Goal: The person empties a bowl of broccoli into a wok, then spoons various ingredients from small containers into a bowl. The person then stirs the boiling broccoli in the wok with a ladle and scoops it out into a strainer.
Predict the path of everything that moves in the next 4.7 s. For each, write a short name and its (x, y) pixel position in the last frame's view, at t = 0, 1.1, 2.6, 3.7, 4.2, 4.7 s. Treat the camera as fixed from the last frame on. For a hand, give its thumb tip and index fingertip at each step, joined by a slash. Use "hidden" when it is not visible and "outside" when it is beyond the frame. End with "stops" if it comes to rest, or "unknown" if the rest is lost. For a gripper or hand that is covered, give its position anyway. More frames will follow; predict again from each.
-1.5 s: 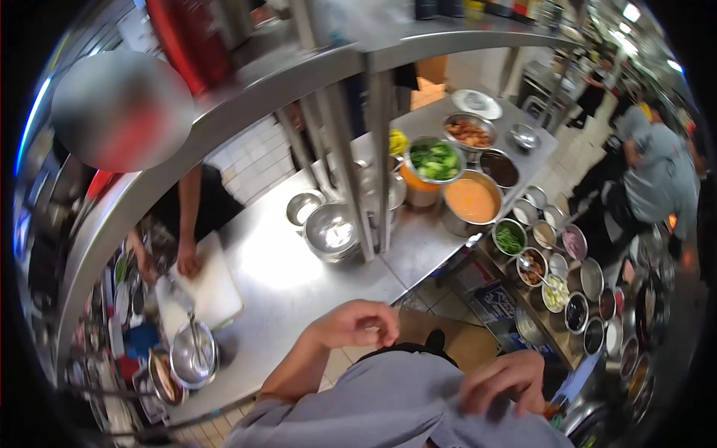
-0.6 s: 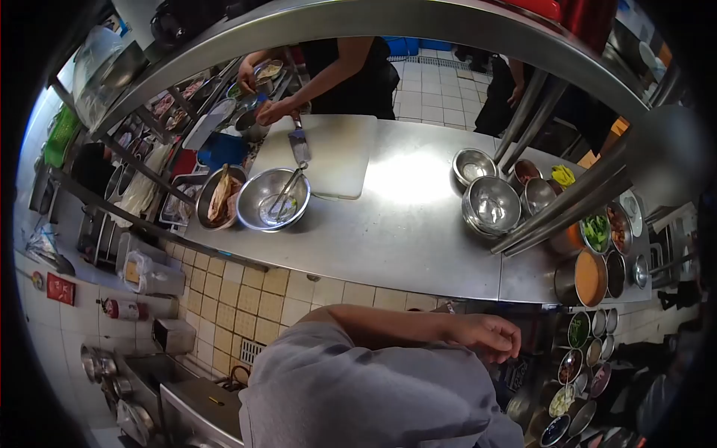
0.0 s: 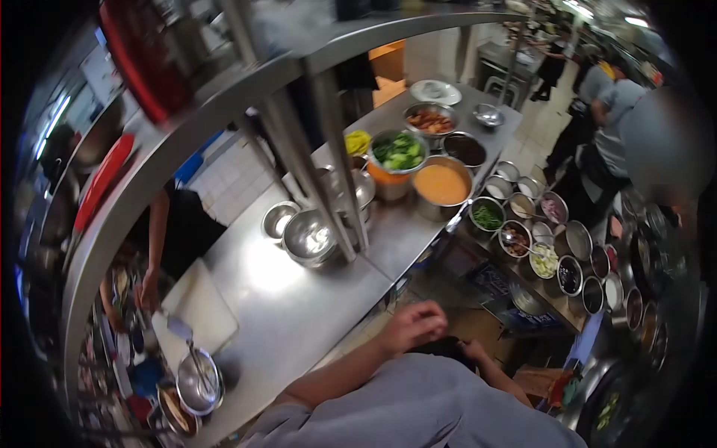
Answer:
left hand: (435, 315)/(438, 319) (314, 151)/(318, 156) (312, 158)/(313, 165) (287, 175)/(295, 187) (318, 143)/(319, 166) (310, 156)/(315, 165)
right hand: (458, 341)/(460, 343) (508, 367)/(503, 369) (478, 322)/(478, 326) (470, 286)/(471, 292) (492, 403)/(489, 413) (468, 326)/(466, 329)

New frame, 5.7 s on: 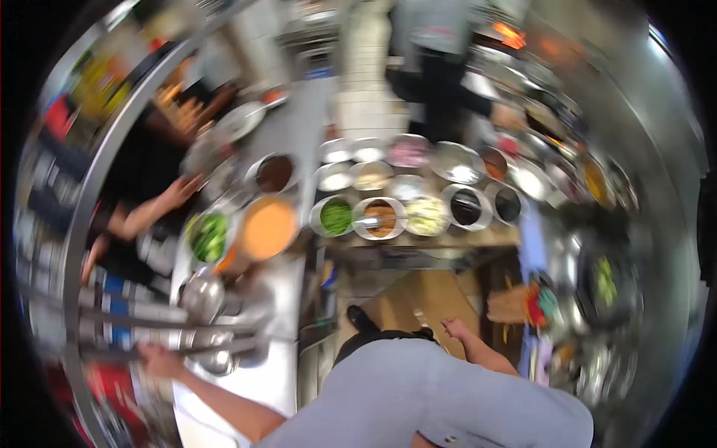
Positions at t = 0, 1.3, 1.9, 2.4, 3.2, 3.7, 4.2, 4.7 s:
long steel ladle with wooden handle: hidden hidden hidden hidden (556, 398) (630, 426) (611, 406) (561, 394)
left hand: (153, 343)/(140, 338) (140, 329)/(139, 323) (156, 345)/(145, 343) (398, 349)/(397, 346) (432, 301)/(430, 300) (387, 317)/(377, 319) (423, 335)/(419, 335) (415, 315)/(412, 313)
right hand: (445, 320)/(442, 324) (483, 331)/(485, 334) (514, 305)/(512, 307) (457, 366)/(462, 366) (528, 421)/(523, 409) (615, 422)/(614, 422) (581, 416)/(585, 416) (527, 406)/(534, 409)

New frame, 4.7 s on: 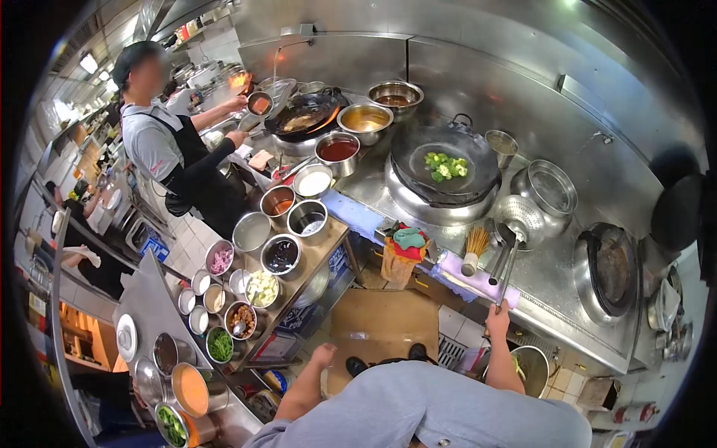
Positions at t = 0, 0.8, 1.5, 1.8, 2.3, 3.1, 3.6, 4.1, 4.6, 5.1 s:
left hand: (336, 351)/(335, 350) (315, 355)/(315, 356) (332, 385)/(330, 384) (337, 366)/(334, 364) (328, 398)/(325, 394) (325, 388)/(325, 389) stops
right hand: (494, 306)/(505, 299) (448, 378)/(446, 381) (439, 410)/(438, 411) (438, 423)/(436, 422) (416, 401)/(415, 400) (418, 406)/(416, 406) (420, 416)/(418, 416) stops

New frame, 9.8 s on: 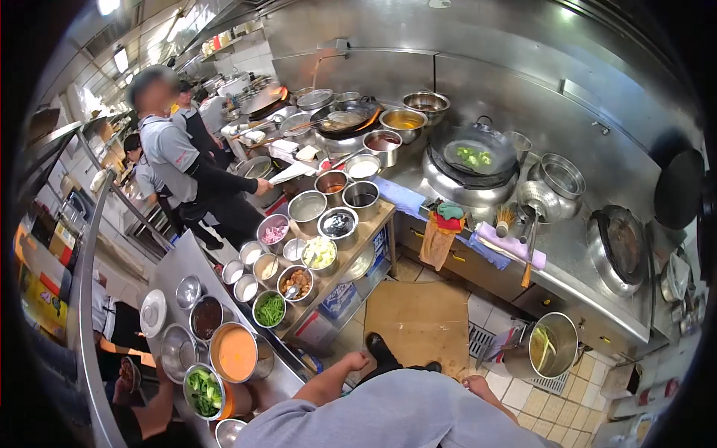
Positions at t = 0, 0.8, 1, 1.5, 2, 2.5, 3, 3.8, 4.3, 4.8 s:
right hand: (463, 380)/(463, 379) (468, 384)/(467, 384) (469, 380)/(467, 382) (470, 375)/(467, 378) (468, 380)/(466, 383) (469, 381)/(466, 384) (467, 380)/(465, 384) (467, 381)/(464, 383) (466, 379)/(464, 383) (528, 313)/(506, 302)

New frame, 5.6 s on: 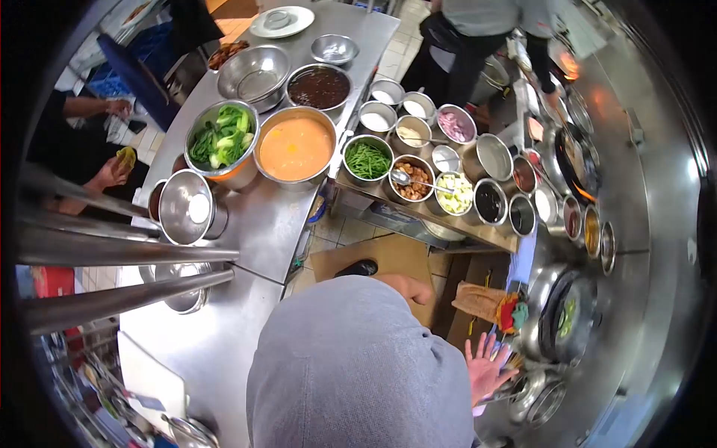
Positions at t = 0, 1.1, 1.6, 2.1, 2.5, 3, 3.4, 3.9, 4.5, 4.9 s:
left hand: (422, 303)/(420, 302) (425, 275)/(420, 273) (406, 290)/(404, 288) (365, 236)/(361, 233) (385, 276)/(378, 273) (378, 279)/(372, 275) (350, 261)/(346, 255) (369, 263)/(365, 259) (358, 270)/(354, 266) (354, 260)/(348, 256)
right hand: (519, 369)/(510, 341) (445, 336)/(438, 338) (434, 327)/(426, 331) (417, 321)/(407, 326) (594, 396)/(573, 370) unknown

